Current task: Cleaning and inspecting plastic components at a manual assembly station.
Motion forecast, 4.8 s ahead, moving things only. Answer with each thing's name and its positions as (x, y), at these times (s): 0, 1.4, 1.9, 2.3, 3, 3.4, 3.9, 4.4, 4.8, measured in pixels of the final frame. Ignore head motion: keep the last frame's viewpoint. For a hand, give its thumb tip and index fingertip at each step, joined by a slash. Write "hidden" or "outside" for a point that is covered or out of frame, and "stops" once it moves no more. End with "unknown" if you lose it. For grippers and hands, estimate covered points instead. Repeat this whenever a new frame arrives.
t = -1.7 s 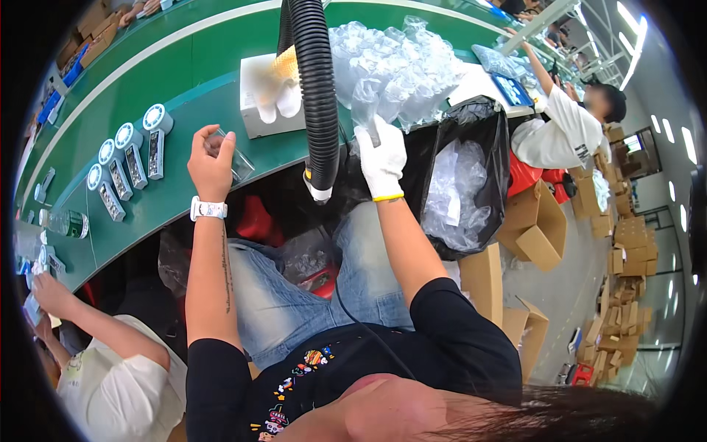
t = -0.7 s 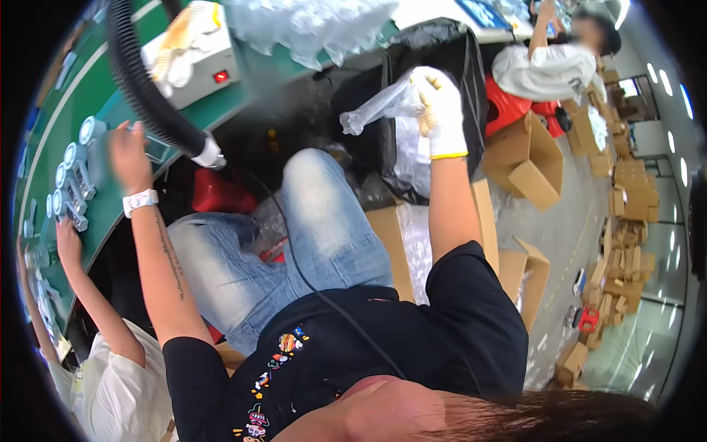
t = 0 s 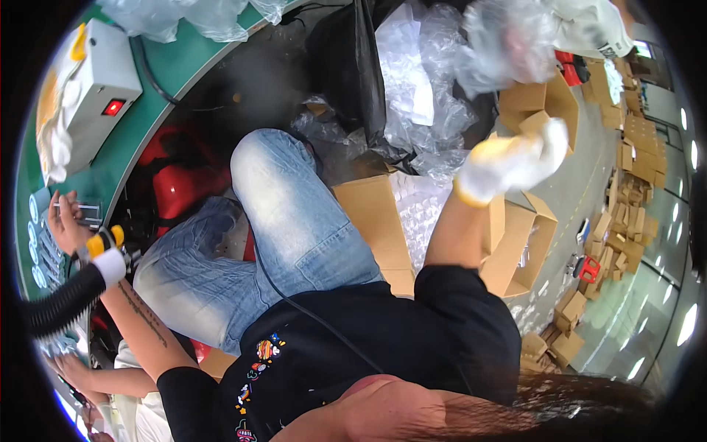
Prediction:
clear plastic cover: (84, 212) hidden hidden (68, 177) (79, 180) stops
clear plastic cover: hidden hidden hidden (194, 194) (190, 206) (209, 222) (205, 216) (212, 236) (210, 236)
light blue handheld fan: (40, 206) (40, 206) (40, 206) (40, 206) (49, 190) (81, 272) (171, 243) (136, 242) (142, 254)
left hand: (65, 195)/(62, 188) (50, 247)/(48, 240) (71, 194)/(54, 206) (67, 149)/(58, 153) (56, 191)/(49, 199) (82, 262)/(86, 249) (167, 240)/(170, 224) (132, 238)/(133, 214) (148, 257)/(141, 226)
right hand: (514, 122)/(523, 102) (325, 156)/(333, 146) (325, 139)/(327, 130) (203, 223)/(183, 197) (180, 172)/(164, 192) (187, 182)/(169, 206) (205, 185)/(194, 173) (229, 237)/(200, 221) (215, 251)/(192, 222)

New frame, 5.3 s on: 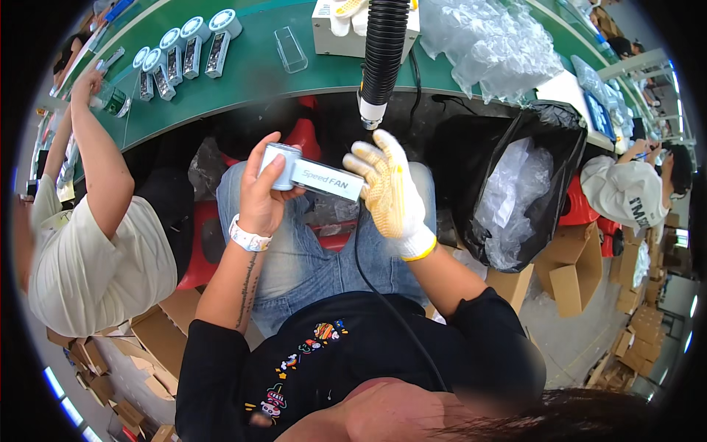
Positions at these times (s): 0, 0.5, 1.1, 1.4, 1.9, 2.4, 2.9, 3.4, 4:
clear plastic cover: (328, 191) (332, 187) (337, 190) (345, 164) (355, 150) (359, 148) (368, 150) (404, 151) (403, 155)
light blue handheld fan: (312, 173) (309, 190) (314, 198) (300, 170) (317, 174) (322, 174) (320, 171) (318, 158) (321, 154)
left hand: (280, 157)/(280, 135) (287, 176)/(290, 152) (303, 193)/(292, 170) (280, 155)/(274, 144) (290, 173)/(293, 168) (300, 172)/(304, 166) (299, 169)/(302, 163) (306, 153)/(301, 145) (310, 147)/(302, 137)
right hand: (381, 162)/(369, 140) (347, 218)/(341, 161) (336, 217)/(337, 166) (350, 184)/(349, 146) (348, 170)/(344, 132) (354, 168)/(354, 133) (373, 164)/(371, 132) (418, 167)/(421, 133) (417, 170)/(420, 139)

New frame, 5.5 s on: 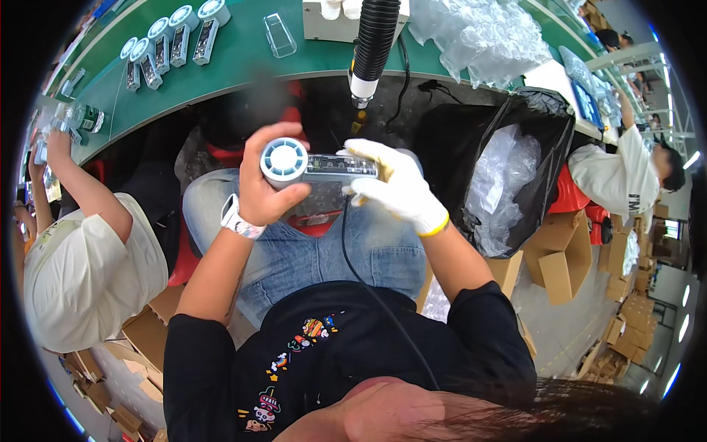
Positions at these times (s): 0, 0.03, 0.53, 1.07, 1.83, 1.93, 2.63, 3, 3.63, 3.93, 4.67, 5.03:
clear plastic cover: (279, 35) (279, 35) (279, 35) (279, 35) (276, 43) (273, 63) (372, 161) (357, 150) (365, 162) (357, 159) (332, 167) (337, 175)
clear plastic cover: (344, 168) (344, 168) (338, 237) (315, 176) hidden hidden hidden hidden hidden hidden hidden hidden
light blue handheld fan: (313, 165) (313, 163) (318, 242) (292, 172) outside outside outside hidden hidden hidden hidden hidden
light blue handheld fan: (209, 30) (209, 30) (209, 30) (209, 30) (209, 30) (209, 30) (209, 30) (219, 4) (336, 100) (334, 105) (318, 145) (318, 175)
left hand: (297, 152)/(286, 120) (296, 156)/(281, 118) (326, 249)/(320, 213) (268, 194)/(267, 176) (293, 57)/(282, 28) (294, 74)/(279, 47) outside (227, 18)/outside (342, 101)/(328, 86) (342, 114)/(319, 90) (283, 129)/(288, 109) (307, 180)/(300, 150)
right hand: (356, 186)/(349, 146) (355, 188)/(348, 148) (340, 249)/(331, 228) (344, 215)/(336, 180) (362, 152)/(365, 134) (351, 158)/(358, 132) (360, 170)/(367, 140) (360, 129)/(324, 131) (355, 184)/(372, 143) (344, 176)/(360, 136) (371, 144)/(321, 155) (352, 216)/(338, 162)

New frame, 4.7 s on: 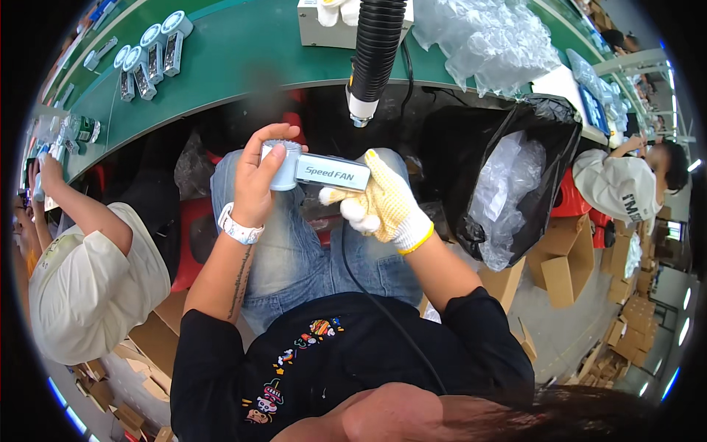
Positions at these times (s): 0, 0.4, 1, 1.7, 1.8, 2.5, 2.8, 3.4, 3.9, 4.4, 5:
clear plastic cover: (331, 185) (337, 198) (347, 194) hidden hidden hidden hidden hidden hidden hidden hidden
light blue handheld fan: (314, 169) (315, 199) (320, 195) outside outside outside outside outside hidden hidden hidden
light blue handheld fan: (173, 42) (173, 42) (173, 42) (173, 42) (173, 42) (173, 42) (173, 42) (229, 35) (328, 137) (322, 145) (333, 257)
clear plastic cover: hidden hidden hidden (431, 131) (391, 139) (349, 127) (328, 145) (348, 148) (357, 170) (337, 171) (352, 252)
small clear plastic bag: hidden hidden hidden (423, 132) (381, 141) (384, 167) (315, 137) hidden hidden hidden hidden
left hand: (279, 146)/(285, 123) (306, 199)/(298, 167) (290, 208)/(268, 172) (275, 7)/outside (288, 86)/(298, 75) (321, 123)/(323, 125) (305, 157)/(307, 156) (236, 40)/(240, 39) (315, 130)/(291, 102) (300, 127)/(290, 106) (339, 267)/(337, 247)
right hand: (371, 160)/(320, 170) (352, 233)/(337, 178) (384, 179)/(391, 147) (431, 138)/(443, 117) (391, 152)/(405, 116) (388, 177)/(375, 167) (325, 161)/(332, 125) (335, 169)/(352, 128) (339, 174)/(361, 134) (356, 172)/(340, 156) (345, 254)/(338, 234)

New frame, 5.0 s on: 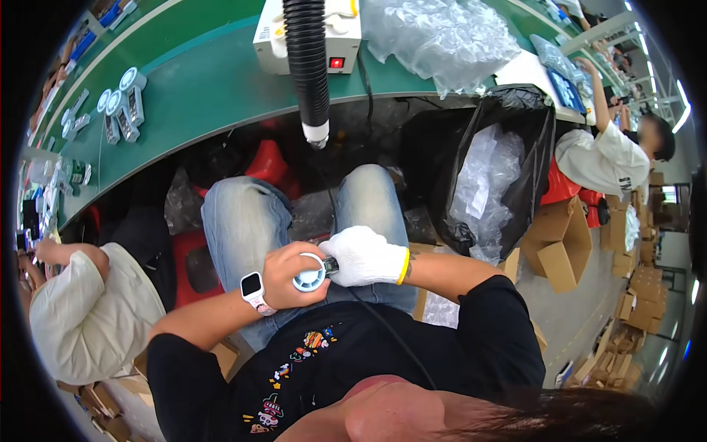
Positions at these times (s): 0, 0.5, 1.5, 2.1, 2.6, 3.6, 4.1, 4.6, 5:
light blue handheld fan: (315, 271) (204, 19) (229, 0) (229, 0) (229, 0) hidden hidden hidden hidden
light blue handheld fan: (134, 94) (134, 94) (134, 94) (134, 94) (130, 89) (281, 150) (290, 166) (302, 180) (305, 216)
clear plastic cover: (335, 264) (212, 16) hidden hidden hidden hidden hidden hidden hidden
clear plastic cover: hidden hidden (322, 170) (309, 172) (324, 168) (338, 186) (326, 195) (316, 199) (322, 208)
small clear plastic bag: hidden hidden (313, 208) (342, 157) hidden hidden hidden hidden hidden
left hand: (324, 280)/(319, 261) (215, 31)/(197, 23) (307, 177)/(299, 149) (305, 188)/(296, 173) (146, 92)/(126, 96) (291, 154)/(284, 143) (302, 172)/(290, 153) (272, 159)/(278, 146) (298, 218)/(297, 200)
right hand: (330, 267)/(322, 249) (395, 36)/(406, 22) (315, 188)/(320, 156) (342, 183)/(346, 159) (316, 183)/(319, 143) (331, 203)/(339, 163) (320, 204)/(328, 165) (344, 174)/(338, 147) (328, 236)/(318, 199)

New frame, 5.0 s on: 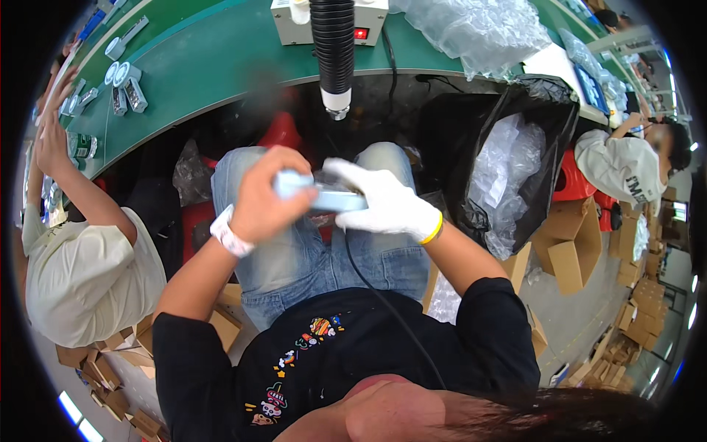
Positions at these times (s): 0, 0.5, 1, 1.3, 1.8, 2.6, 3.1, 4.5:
light blue handheld fan: (317, 193) (280, 124) outside outside outside outside hidden hidden
light blue handheld fan: (129, 86) (129, 86) (129, 86) (129, 86) (129, 86) (126, 80) (308, 98) (326, 245)
clear plastic cover: (335, 186) (308, 153) outside hidden hidden hidden hidden hidden
clear plastic cover: hidden hidden hidden (343, 129) (341, 150) (328, 128) (342, 164) (348, 236)
small clear plastic bag: hidden hidden hidden (322, 137) (325, 186) hidden hidden hidden
left hand: (309, 195)/(309, 176) (241, 170)/(232, 146) outside (269, 102)/(300, 89) (331, 138)/(330, 119) (138, 84)/(122, 93) (322, 120)/(316, 106) (335, 256)/(333, 247)
right hand: (340, 216)/(331, 176) (365, 154)/(365, 129) outside (349, 132)/(358, 100) (340, 171)/(342, 132) (318, 153)/(318, 120) (332, 182)/(338, 143) (341, 247)/(336, 229)

